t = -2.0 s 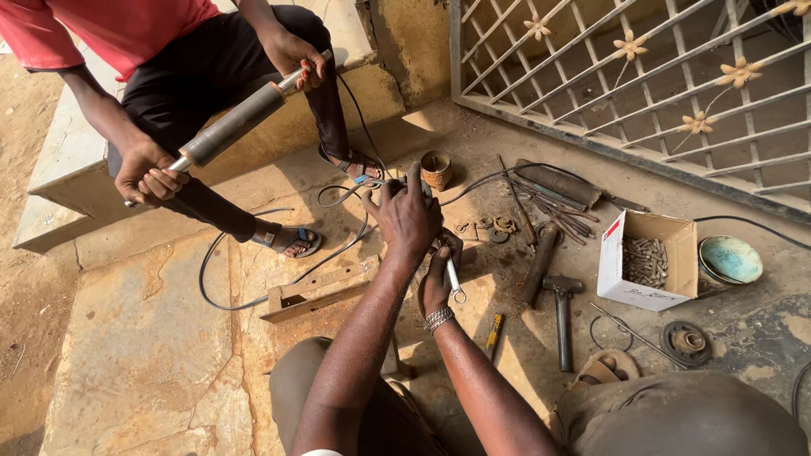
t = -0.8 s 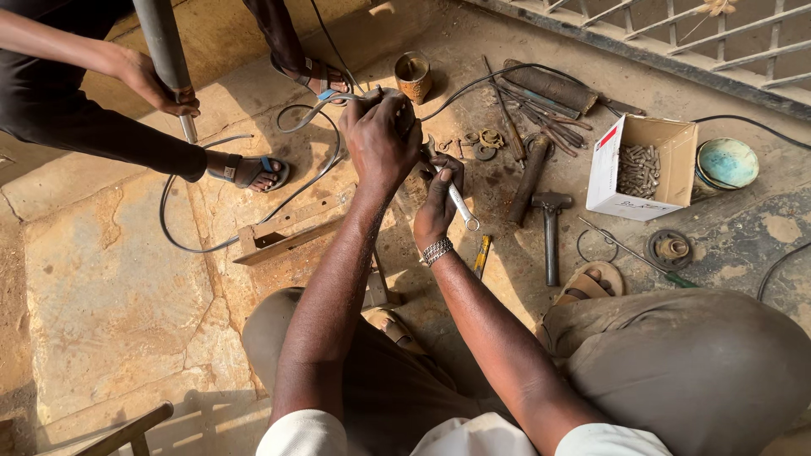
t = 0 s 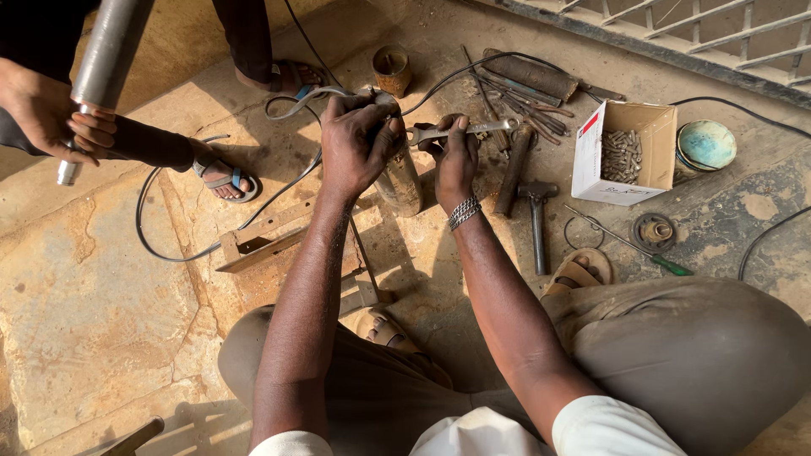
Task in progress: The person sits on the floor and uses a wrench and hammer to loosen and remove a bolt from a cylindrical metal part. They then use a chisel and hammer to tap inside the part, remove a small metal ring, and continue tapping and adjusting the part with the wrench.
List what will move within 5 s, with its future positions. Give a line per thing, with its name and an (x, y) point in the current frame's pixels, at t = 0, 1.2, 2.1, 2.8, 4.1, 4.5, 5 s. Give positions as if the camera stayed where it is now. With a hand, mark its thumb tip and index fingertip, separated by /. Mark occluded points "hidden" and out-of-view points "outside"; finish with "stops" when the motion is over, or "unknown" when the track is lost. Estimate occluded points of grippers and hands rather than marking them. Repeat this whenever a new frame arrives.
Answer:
silver combination wrench: (465, 129) (448, 170) (440, 130) (423, 163) (443, 119) (444, 121) (433, 103)
rusty cylindrical metal pump housing: (394, 165) (372, 163) (377, 162) (372, 153) stops
left hand: (398, 124)/(390, 109) (385, 116)/(380, 101) (383, 112)/(380, 99) (378, 107)/(373, 88) stops
right hand: (469, 105)/(442, 116) (447, 149)/(422, 148) (451, 107)/(418, 119) (439, 142)/(415, 140) (462, 97)/(429, 110) (465, 98)/(435, 105) (452, 77)/(421, 98)

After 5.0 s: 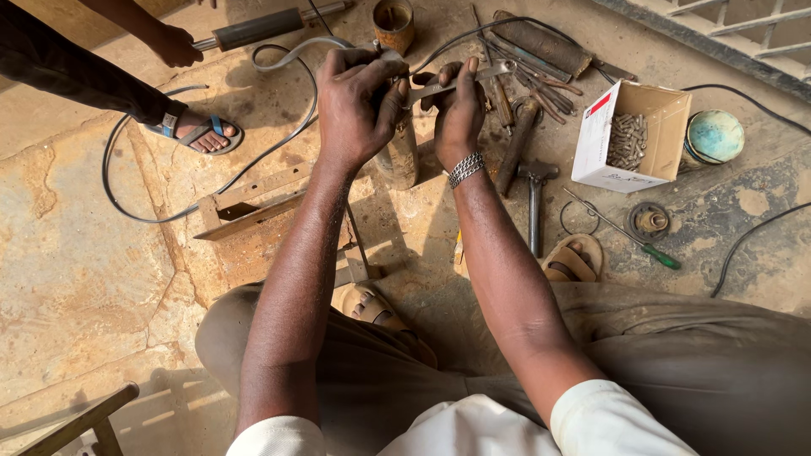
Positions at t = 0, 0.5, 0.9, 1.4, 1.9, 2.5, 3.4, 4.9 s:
silver combination wrench: (457, 82) (465, 89) (477, 128) (458, 81) (451, 107) (455, 87) (426, 107) (411, 83)
rusty cylindrical metal pump housing: (394, 137) (396, 134) (393, 129) (396, 128) (389, 130) (380, 131) (367, 120) (345, 86)
left hand: (404, 80)/(400, 62) (404, 79)/(400, 62) (397, 75)/(395, 58) (400, 77)/(396, 61) (393, 76)/(375, 61) (399, 85)/(361, 29) (400, 81)/(357, 25) (396, 51)/outside
right hand: (482, 55)/(445, 75) (491, 56)/(458, 67) (503, 119)/(467, 114) (483, 48)/(447, 67) (462, 86)/(436, 95) (465, 65)/(436, 78) (457, 148)/(441, 158) (447, 101)/(454, 119)

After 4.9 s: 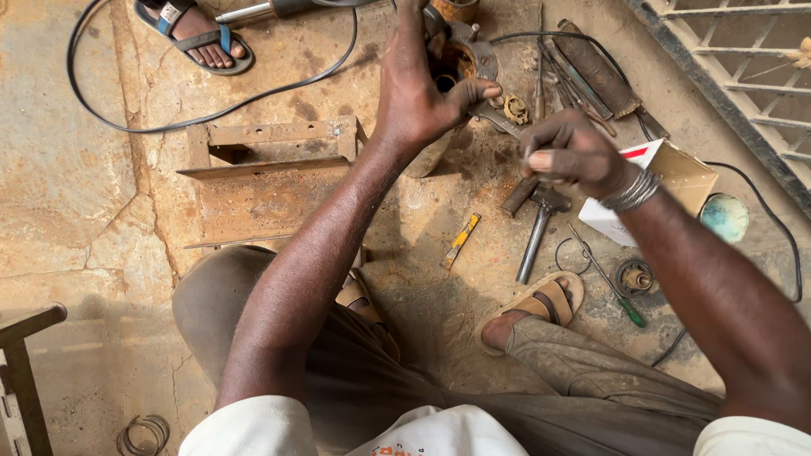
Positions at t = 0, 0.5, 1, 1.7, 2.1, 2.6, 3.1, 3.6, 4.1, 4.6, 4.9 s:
silver combination wrench: (507, 125) (503, 149) (528, 103) (499, 149) (525, 116) (516, 135) (487, 173) (516, 134) (482, 168) (434, 216) (467, 254)
rusty cylindrical metal pump housing: (442, 111) (442, 124) (452, 96) (437, 117) (440, 106) (450, 100) (440, 122) (438, 115) (444, 116) (428, 136) (422, 141)
left hand: (508, 91)/outside (493, 105)/(463, 12) (512, 97)/outside (495, 104)/(462, 14) (505, 100)/outside (509, 108)/(456, 28) (496, 120)/(471, 15) (491, 101)/(465, 28) (488, 103)/(460, 27) (470, 99)/(441, 12) (457, 95)/(445, 22)
right hand: (542, 162)/(535, 175) (512, 199)/(534, 209) (556, 135)/(588, 136) (514, 172)/(516, 202) (559, 152)/(585, 162) (557, 148)/(540, 184) (486, 200)/(491, 221) (539, 165)/(569, 179) (533, 158)/(499, 201) (406, 278)/(413, 266) (472, 258)/(449, 215)

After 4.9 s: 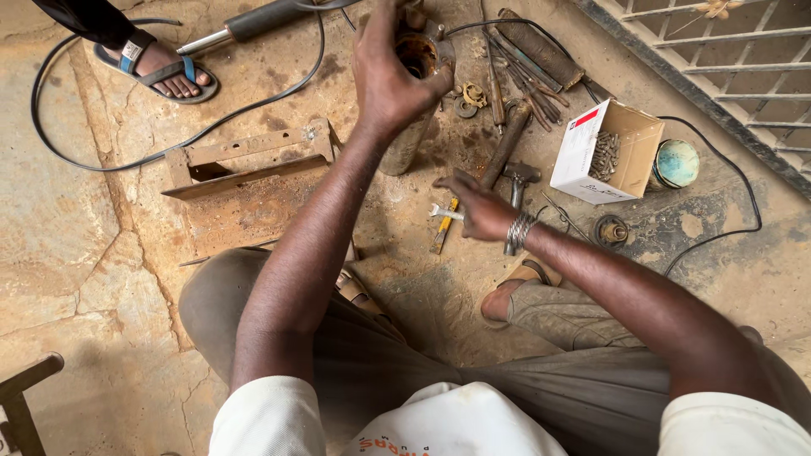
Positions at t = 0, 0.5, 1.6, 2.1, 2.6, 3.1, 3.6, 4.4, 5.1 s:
silver combination wrench: (463, 217) (507, 91) (527, 77) (508, 79) (525, 107) (525, 112) (525, 105) (483, 132) (513, 73)
rusty cylindrical metal pump housing: (409, 108) (421, 90) (444, 100) (442, 104) (439, 106) (438, 100) (433, 105) (429, 109) (430, 112)
left hand: (432, 62)/outside (431, 65)/(419, 2) (447, 89)/(440, 54) (444, 90)/(438, 64) (434, 93)/(433, 59) (437, 88)/(436, 57) (436, 90)/(436, 56) (440, 96)/(436, 60) (436, 89)/(436, 59)
right hand: (467, 219)/(440, 184) (502, 84)/(486, 97) (552, 64)/(518, 68) (528, 65)/(497, 68) (536, 91)/(500, 86) (521, 97)/(487, 90) (528, 92)/(495, 87) (505, 108)/(480, 94) (533, 50)/(493, 52)

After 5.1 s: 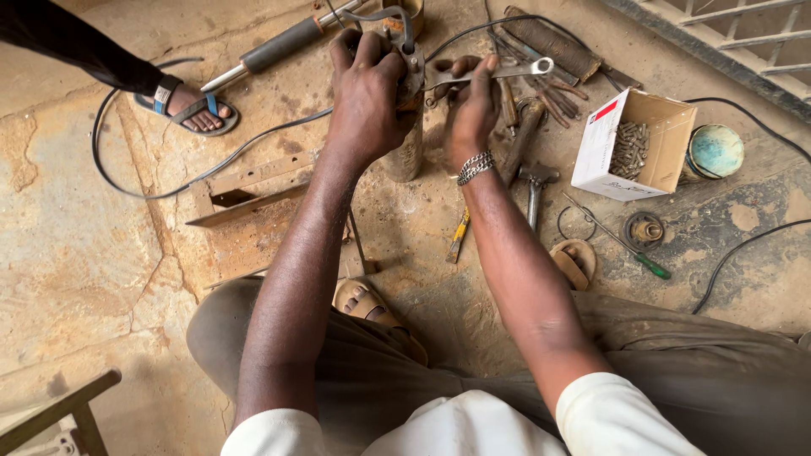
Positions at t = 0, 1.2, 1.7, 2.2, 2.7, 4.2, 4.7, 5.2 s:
silver combination wrench: (487, 73) (481, 93) (450, 151) (446, 149) (450, 141) (447, 148) (452, 150) (465, 152)
right hand: (504, 47)/(462, 53) (501, 75)/(461, 73) (460, 121)/(437, 116) (452, 124)/(432, 112) (468, 125)/(443, 109) (468, 122)/(464, 87) (471, 130)/(450, 104) (478, 137)/(446, 124)

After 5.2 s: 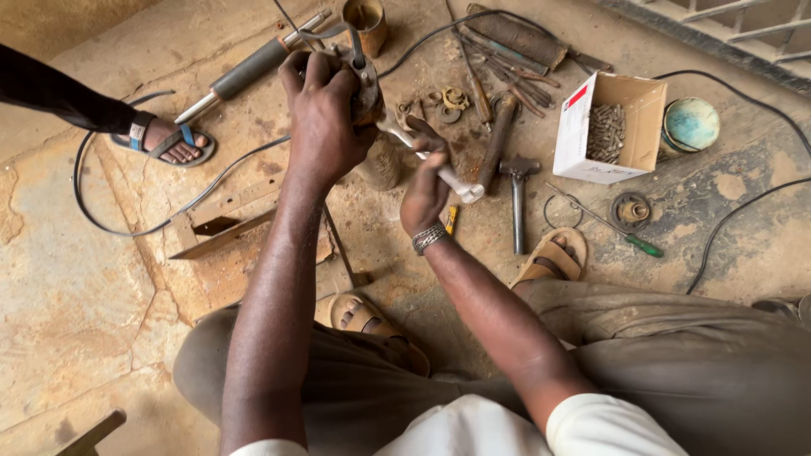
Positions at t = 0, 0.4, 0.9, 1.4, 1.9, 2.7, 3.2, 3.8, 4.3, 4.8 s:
silver combination wrench: (430, 157) (412, 158) (427, 140) (434, 126) (432, 114) (454, 106) (451, 114) (450, 102) (436, 122) (443, 86)
right hand: (439, 141)/(408, 131) (443, 131)/(410, 123) (447, 122)/(408, 121) (446, 104)/(415, 92) (448, 93)/(416, 92) (464, 85)/(430, 94) (468, 98)/(432, 91) (480, 83)/(440, 85) (458, 106)/(426, 103) (472, 59)/(433, 72)

